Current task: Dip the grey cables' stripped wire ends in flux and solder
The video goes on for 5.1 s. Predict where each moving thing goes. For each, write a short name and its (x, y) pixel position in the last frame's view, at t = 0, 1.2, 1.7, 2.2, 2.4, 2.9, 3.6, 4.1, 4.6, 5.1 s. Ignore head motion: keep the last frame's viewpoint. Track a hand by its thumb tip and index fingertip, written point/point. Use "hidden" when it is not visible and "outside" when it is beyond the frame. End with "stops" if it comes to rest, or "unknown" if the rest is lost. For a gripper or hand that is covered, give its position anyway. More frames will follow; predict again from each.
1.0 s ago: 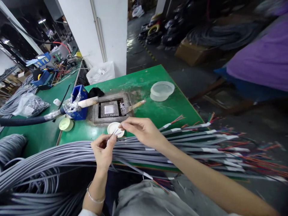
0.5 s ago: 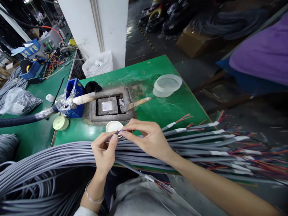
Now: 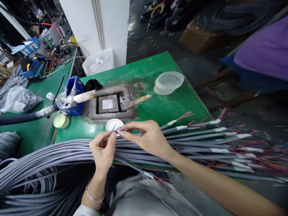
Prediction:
grey cable with stripped coloured wire ends: (110, 135) (114, 142) (113, 142) (114, 143) (114, 143) (117, 146) (112, 147) (112, 148) (112, 148) (110, 150)
left hand: (115, 133)/(116, 132) (122, 137)/(123, 137) (116, 136)/(116, 136) (120, 137)/(118, 141) (118, 137)/(117, 140) (125, 141)/(118, 139) (119, 139)/(120, 141) (120, 139)/(119, 140) (119, 139)/(120, 137) (117, 140)/(118, 142)
right hand: (120, 132)/(118, 133) (120, 132)/(117, 133) (121, 132)/(119, 135) (119, 134)/(118, 136) (119, 133)/(119, 136) (122, 134)/(122, 138) (120, 133)/(123, 138) (122, 132)/(121, 135) (122, 133)/(125, 139) (121, 135)/(121, 139)

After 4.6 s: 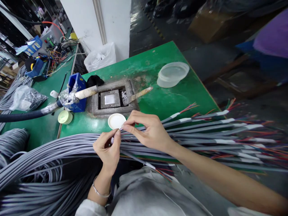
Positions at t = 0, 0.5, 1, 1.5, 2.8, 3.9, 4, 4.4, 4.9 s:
left hand: (119, 132)/(120, 130) (117, 133)/(118, 135) (117, 131)/(117, 135) (114, 130)/(115, 134) (117, 132)/(118, 136) (112, 131)/(113, 135) (115, 132)/(116, 135) (117, 133)/(118, 136) (113, 131)/(114, 133)
right hand: (122, 125)/(125, 131) (121, 127)/(121, 131) (121, 129)/(122, 134) (120, 133)/(122, 135) (120, 130)/(119, 131) (126, 120)/(125, 124) (122, 125)/(120, 126) (124, 123)/(123, 127) (119, 136)/(115, 135)

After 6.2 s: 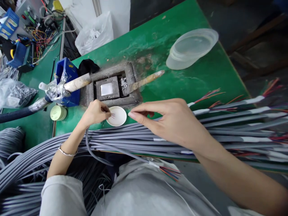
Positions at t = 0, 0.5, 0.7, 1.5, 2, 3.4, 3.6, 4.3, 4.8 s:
grey cable with stripped coloured wire ends: (87, 134) (86, 134) (83, 121) (91, 115) (91, 114) (104, 142) (108, 147) (112, 139) (114, 132)
left hand: (109, 114)/(111, 116) (106, 109)/(107, 111) (99, 91)/(100, 93) (104, 87)/(108, 88) (105, 87)/(108, 87) (121, 102)/(118, 109) (126, 108)/(120, 114) (110, 121)/(113, 115) (126, 132)/(120, 113)
right hand: (131, 113)/(128, 117) (131, 114)/(128, 117) (124, 128)/(123, 130) (124, 131)/(123, 133) (125, 129)/(125, 134) (128, 117)/(130, 120) (130, 118)/(129, 118) (121, 132)/(112, 118) (127, 119)/(122, 121)

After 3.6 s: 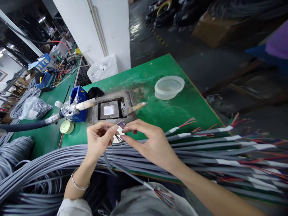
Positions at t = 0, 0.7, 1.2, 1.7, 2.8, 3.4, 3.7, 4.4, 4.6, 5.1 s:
grey cable with stripped coloured wire ends: (105, 154) (109, 149) (111, 144) (110, 151) (111, 152) (109, 146) (111, 149) (109, 148) stops
left hand: (119, 126)/(116, 130) (108, 134)/(111, 130) (120, 144)/(117, 130) (112, 135)/(114, 138) (114, 142)/(115, 143) (115, 141)/(114, 141) (118, 143)/(118, 144) (115, 140)/(116, 145) (114, 141)/(115, 148) (111, 140)/(109, 150)
right hand: (124, 134)/(122, 134) (117, 144)/(111, 133) (121, 134)/(118, 135) (122, 136)/(123, 131) (116, 140)/(120, 144) (113, 145)/(118, 149) (117, 140)/(118, 142) (122, 137)/(121, 141) (120, 137)/(120, 142) (119, 139)/(118, 143)

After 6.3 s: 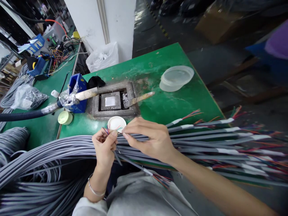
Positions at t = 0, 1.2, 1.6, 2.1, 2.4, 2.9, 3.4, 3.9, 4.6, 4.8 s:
grey cable with stripped coloured wire ends: (111, 138) (108, 142) (108, 142) (100, 147) (100, 142) (95, 131) (97, 125) (97, 126) (108, 137) (111, 140)
left hand: (117, 130)/(113, 139) (116, 132)/(110, 140) (114, 133)/(109, 144) (115, 125)/(111, 130) (115, 124)/(113, 127) (109, 111)/(107, 114) (108, 100)/(108, 101) (109, 101)/(110, 100) (121, 112)/(116, 119) (124, 115)/(117, 123)
right hand: (125, 132)/(124, 137) (128, 133)/(122, 138) (133, 123)/(133, 129) (136, 117)/(133, 120) (139, 116)/(135, 115) (141, 115)/(138, 114) (147, 112)/(146, 109) (149, 111)/(147, 108) (147, 113)/(144, 110) (145, 113)/(142, 113)

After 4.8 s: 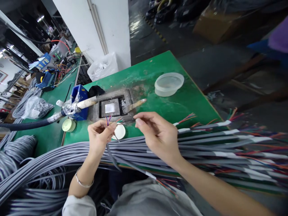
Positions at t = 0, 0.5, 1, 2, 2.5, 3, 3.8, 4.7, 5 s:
grey cable with stripped coloured wire ends: (108, 145) (111, 146) (114, 142) (116, 144) (108, 147) (109, 147) (110, 146) (109, 144) (114, 143)
left hand: (117, 123)/(113, 129) (121, 125)/(117, 131) (115, 136)/(116, 133) (120, 133)/(118, 132) (113, 129)/(111, 132) (115, 130)/(113, 131) (120, 132)/(114, 134) (117, 136)/(114, 139) (123, 140)/(120, 142)
right hand: (136, 120)/(133, 120) (124, 134)/(126, 133) (124, 128)/(126, 133) (122, 131)/(121, 135) (126, 124)/(127, 128) (127, 125)/(126, 129) (121, 133)/(117, 136) (119, 136)/(118, 136) (120, 131)/(119, 135)

